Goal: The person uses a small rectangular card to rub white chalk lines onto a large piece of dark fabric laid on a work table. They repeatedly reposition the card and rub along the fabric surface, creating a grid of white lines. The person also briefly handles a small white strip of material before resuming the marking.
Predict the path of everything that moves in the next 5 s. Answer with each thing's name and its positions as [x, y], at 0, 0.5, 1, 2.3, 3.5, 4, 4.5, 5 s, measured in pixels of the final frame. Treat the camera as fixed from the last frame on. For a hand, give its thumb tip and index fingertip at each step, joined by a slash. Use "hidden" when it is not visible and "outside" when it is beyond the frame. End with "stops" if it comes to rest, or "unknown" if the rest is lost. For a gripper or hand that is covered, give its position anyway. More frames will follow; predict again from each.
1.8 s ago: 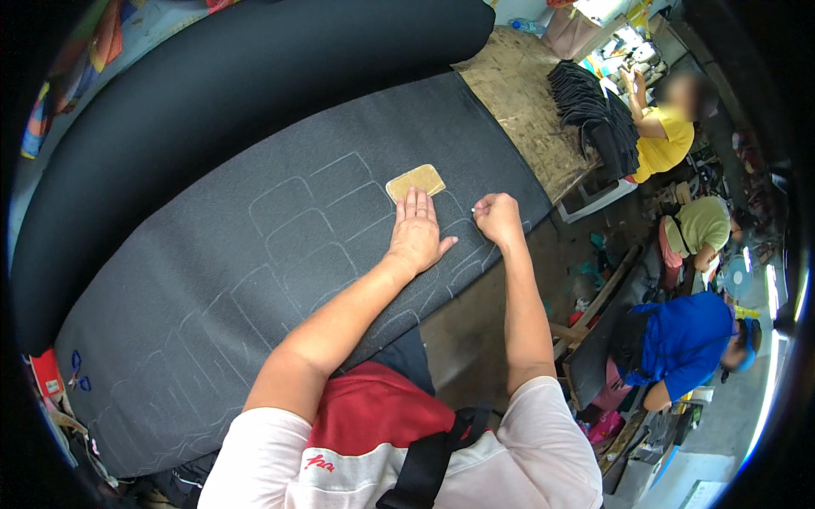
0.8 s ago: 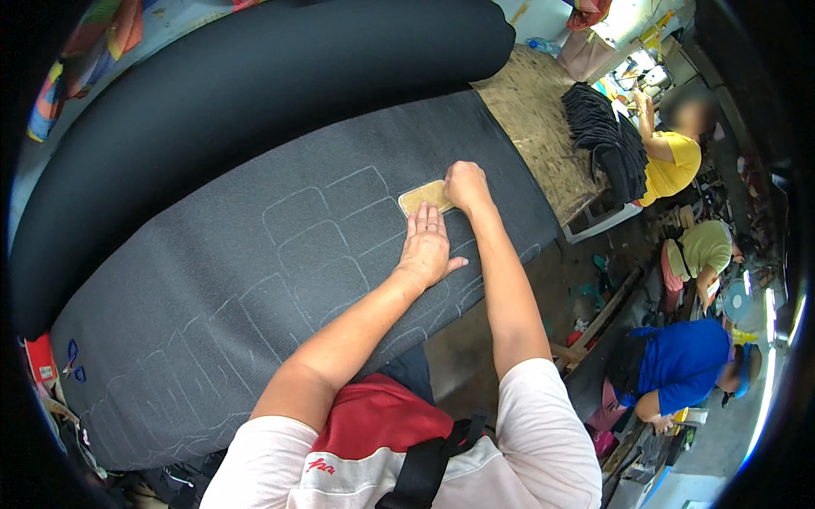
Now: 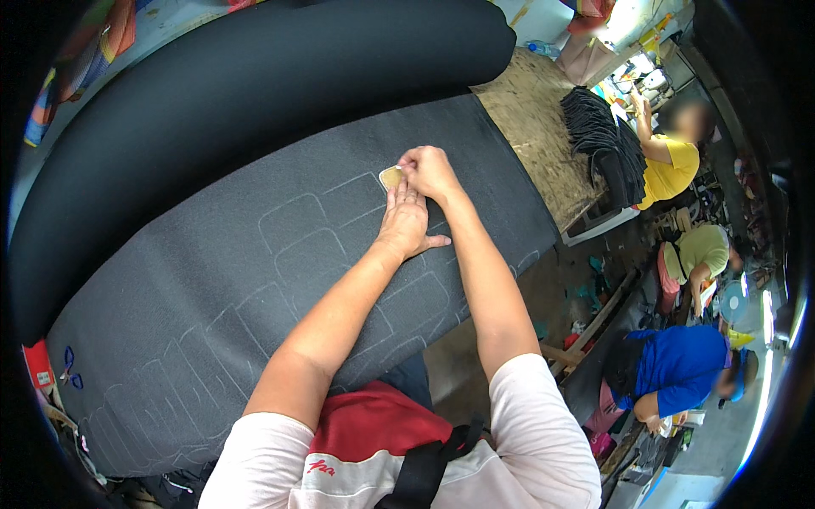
tan and white template card: [400, 177] [392, 183] [384, 189] [94, 305] [177, 152] [460, 216] [495, 229] [489, 247]
small white chalk: [399, 167] [431, 183] [460, 199] hidden hidden hidden hidden hidden
dark gray chalk-marked fabric sheet: [306, 280] [306, 280] [306, 280] [279, 282] [305, 270] [301, 278] [311, 269] [317, 259]
right hand: [407, 168]/[403, 162] [428, 155]/[426, 154] [464, 200]/[463, 198] [380, 240]/[418, 204] [369, 238]/[398, 199] [478, 256]/[481, 230] [518, 237]/[516, 231] [494, 252]/[504, 226]

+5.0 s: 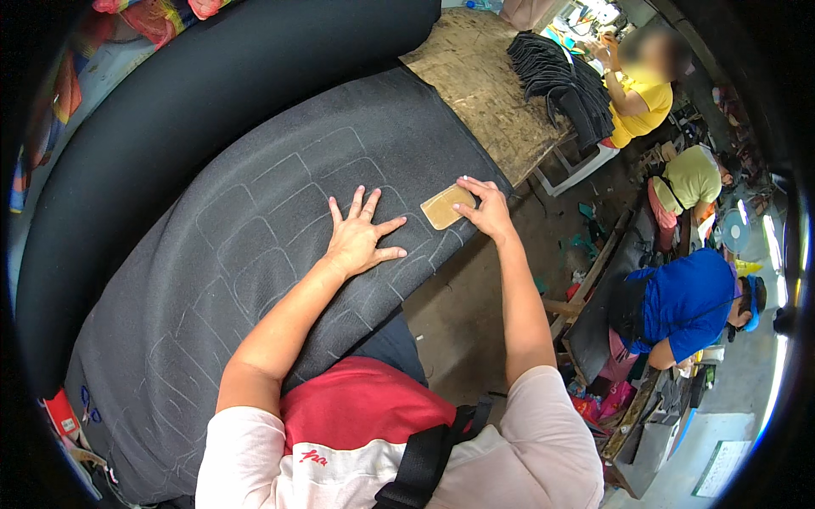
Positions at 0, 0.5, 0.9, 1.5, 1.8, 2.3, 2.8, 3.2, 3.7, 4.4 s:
tan and white template card: [448, 206] [445, 207] [447, 206] [433, 211] [450, 209] [450, 205] [429, 181] [422, 181] [417, 171] [410, 156]
small white chalk: hidden hidden [478, 178] [425, 211] [435, 210] [452, 208] [470, 206] [412, 179] [429, 177] [452, 175]
left hand: [404, 258]/[401, 220] [435, 257]/[438, 221] [441, 256]/[441, 222] [442, 257]/[441, 223] [442, 257]/[442, 223] [441, 257]/[442, 222] [423, 228]/[421, 194] [422, 229]/[422, 196] unknown
right hand: [455, 209]/[460, 182] [456, 204]/[460, 181] [473, 183]/[474, 178] [435, 200]/[436, 198] [463, 181]/[465, 181] [451, 229]/[457, 229] [471, 209]/[470, 207] [419, 179]/[417, 174] [445, 152]/[447, 151] [453, 177]/[454, 174]

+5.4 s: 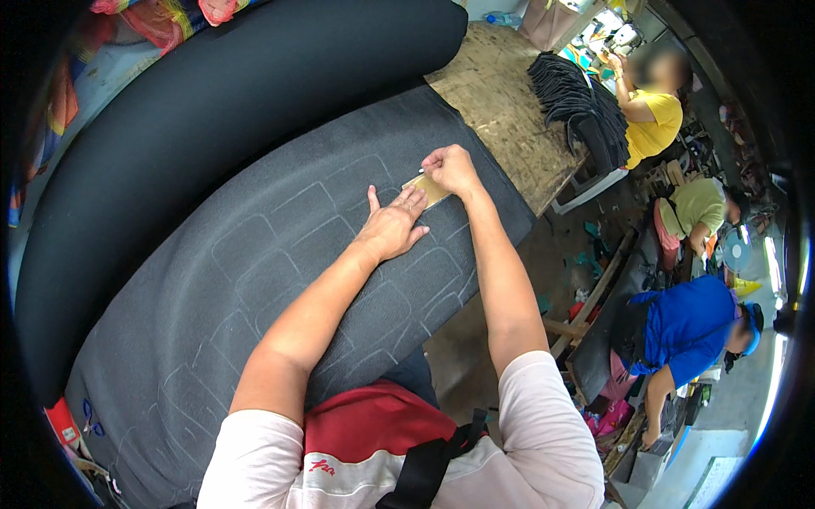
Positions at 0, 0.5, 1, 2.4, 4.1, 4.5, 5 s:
tan and white template card: [429, 190] [428, 195] [429, 187] [411, 162] [494, 206] [448, 216] [345, 184]
dark gray chalk-marked fabric sheet: [295, 270] [295, 270] [295, 270] [295, 270] [315, 242] [314, 254] [285, 274]
left hand: [424, 229]/[422, 198] [426, 229]/[422, 197] [426, 229]/[422, 197] [409, 200]/[403, 172] [445, 245]/[441, 206] [414, 223]/[407, 183] [409, 320]/[398, 317]
right hand: [426, 170]/[424, 165] [420, 172]/[421, 169] [447, 161]/[446, 161] [416, 140]/[417, 138] [515, 209]/[517, 194] [461, 228]/[474, 213] [360, 183]/[370, 170]

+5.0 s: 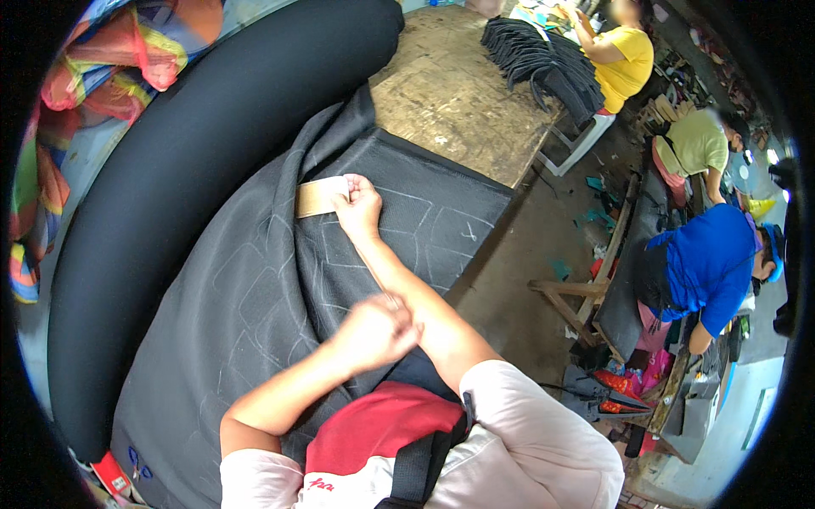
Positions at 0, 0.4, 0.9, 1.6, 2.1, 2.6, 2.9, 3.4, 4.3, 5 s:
tan and white template card: [323, 196] [318, 195] [455, 217] [262, 218] [386, 247] [374, 336] [362, 285] [392, 288] [400, 293] [400, 285]
dark gray chalk-marked fabric sheet: [293, 293] [281, 316] [274, 317] [196, 326] [204, 301] [226, 293] [227, 305] [233, 316] [229, 363] [229, 363]
left hand: [403, 311]/[392, 309] [328, 434]/[273, 410] [138, 430]/[128, 428] [336, 384]/[309, 323] [252, 358]/[242, 293] [318, 257]/[287, 224] [299, 203]/[276, 187] [318, 258]/[297, 221] [440, 366]/[424, 317] [444, 369]/[426, 319]
right hand: [337, 192]/[344, 177] [323, 194]/[327, 181] [469, 228]/[477, 205] [269, 201]/[264, 183] [410, 224]/[407, 198] [394, 320]/[388, 300] [381, 275]/[377, 256] [412, 274]/[409, 257] [432, 260]/[427, 255] [392, 323]/[390, 319]

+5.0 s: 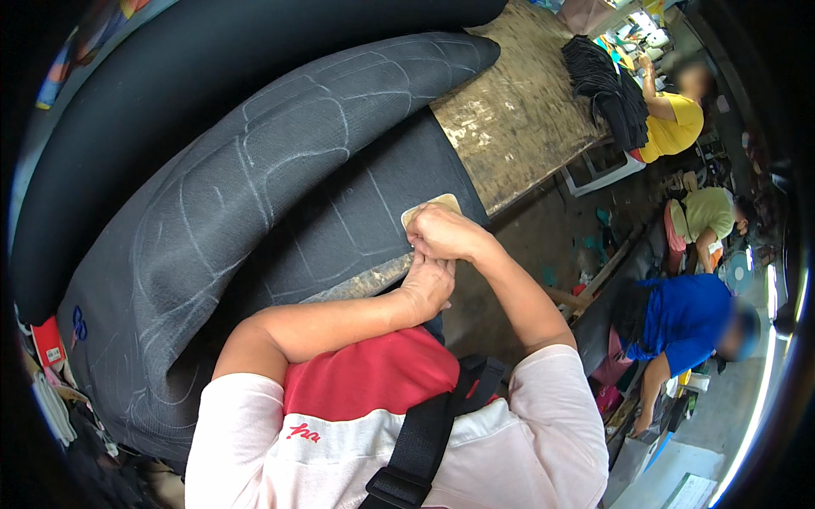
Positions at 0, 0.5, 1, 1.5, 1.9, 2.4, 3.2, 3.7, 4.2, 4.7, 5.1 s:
tan and white template card: [433, 211] [434, 211] [422, 222] [432, 218] [413, 182] [414, 186] [418, 180] [416, 189] [415, 186] [399, 154] [411, 175]
small white chalk: hidden hidden hidden hidden [488, 227] [430, 189] hidden hidden hidden [467, 198] [433, 177]
left hand: [445, 306]/[446, 252] [443, 304]/[445, 255] [451, 295]/[444, 243] [451, 292]/[443, 233] [446, 254]/[423, 199] [454, 247]/[433, 201] [457, 246]/[447, 209] [450, 241]/[446, 210] [456, 247]/[433, 201] [445, 208]/[412, 164] [457, 235]/[426, 189]
right hand: [418, 240]/[417, 237] [414, 240]/[414, 236] [412, 208]/[415, 205] [462, 208]/[467, 207] [493, 229]/[491, 228] [434, 194]/[431, 184] [404, 206]/[401, 200] [393, 177]/[399, 166] [440, 166]/[444, 160] [468, 199]/[470, 203] [440, 179]/[438, 173]

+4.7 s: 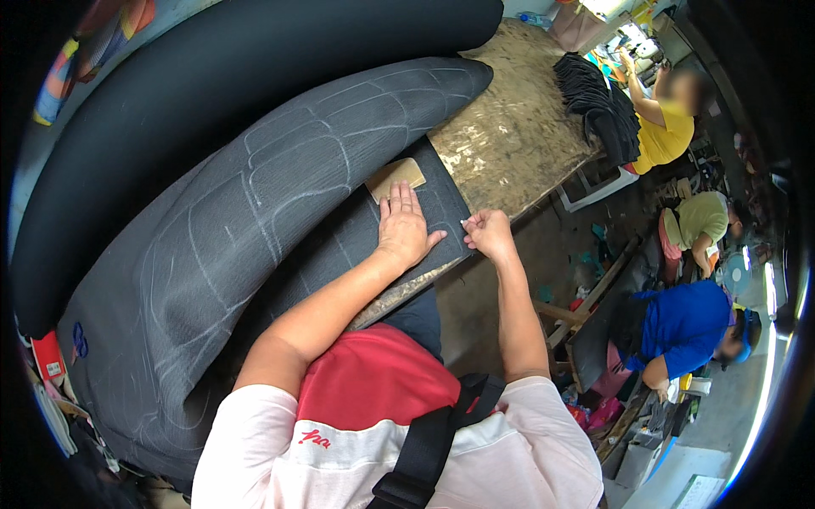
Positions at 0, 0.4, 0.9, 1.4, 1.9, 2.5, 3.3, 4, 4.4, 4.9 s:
tan and white template card: [396, 181] [408, 201] [415, 198] [406, 203] [412, 201] [418, 226] [408, 164] [409, 166] [410, 163] [412, 160]
small white chalk: [463, 223] [430, 204] [437, 200] [444, 196] [451, 193] [443, 170] [433, 144] hidden hidden hidden
dark gray chalk-marked fabric sheet: [244, 246] [251, 251] [251, 253] [251, 253] [251, 253] [255, 213] [273, 215] stops
left hand: [442, 233]/[409, 190] [454, 260]/[423, 215] [449, 262]/[436, 233] [453, 259]/[426, 215] [446, 241]/[427, 216] [357, 112]/[340, 92] [410, 182]/[400, 152] [414, 182]/[397, 157] unknown
right hand: [464, 223]/[466, 228] [437, 205]/[435, 200] [393, 214]/[388, 214] [419, 178]/[421, 177] [454, 199]/[447, 193] [424, 216]/[423, 194] [433, 145]/[434, 141] [397, 135]/[397, 134] [427, 154]/[429, 150] [400, 180]/[403, 186]

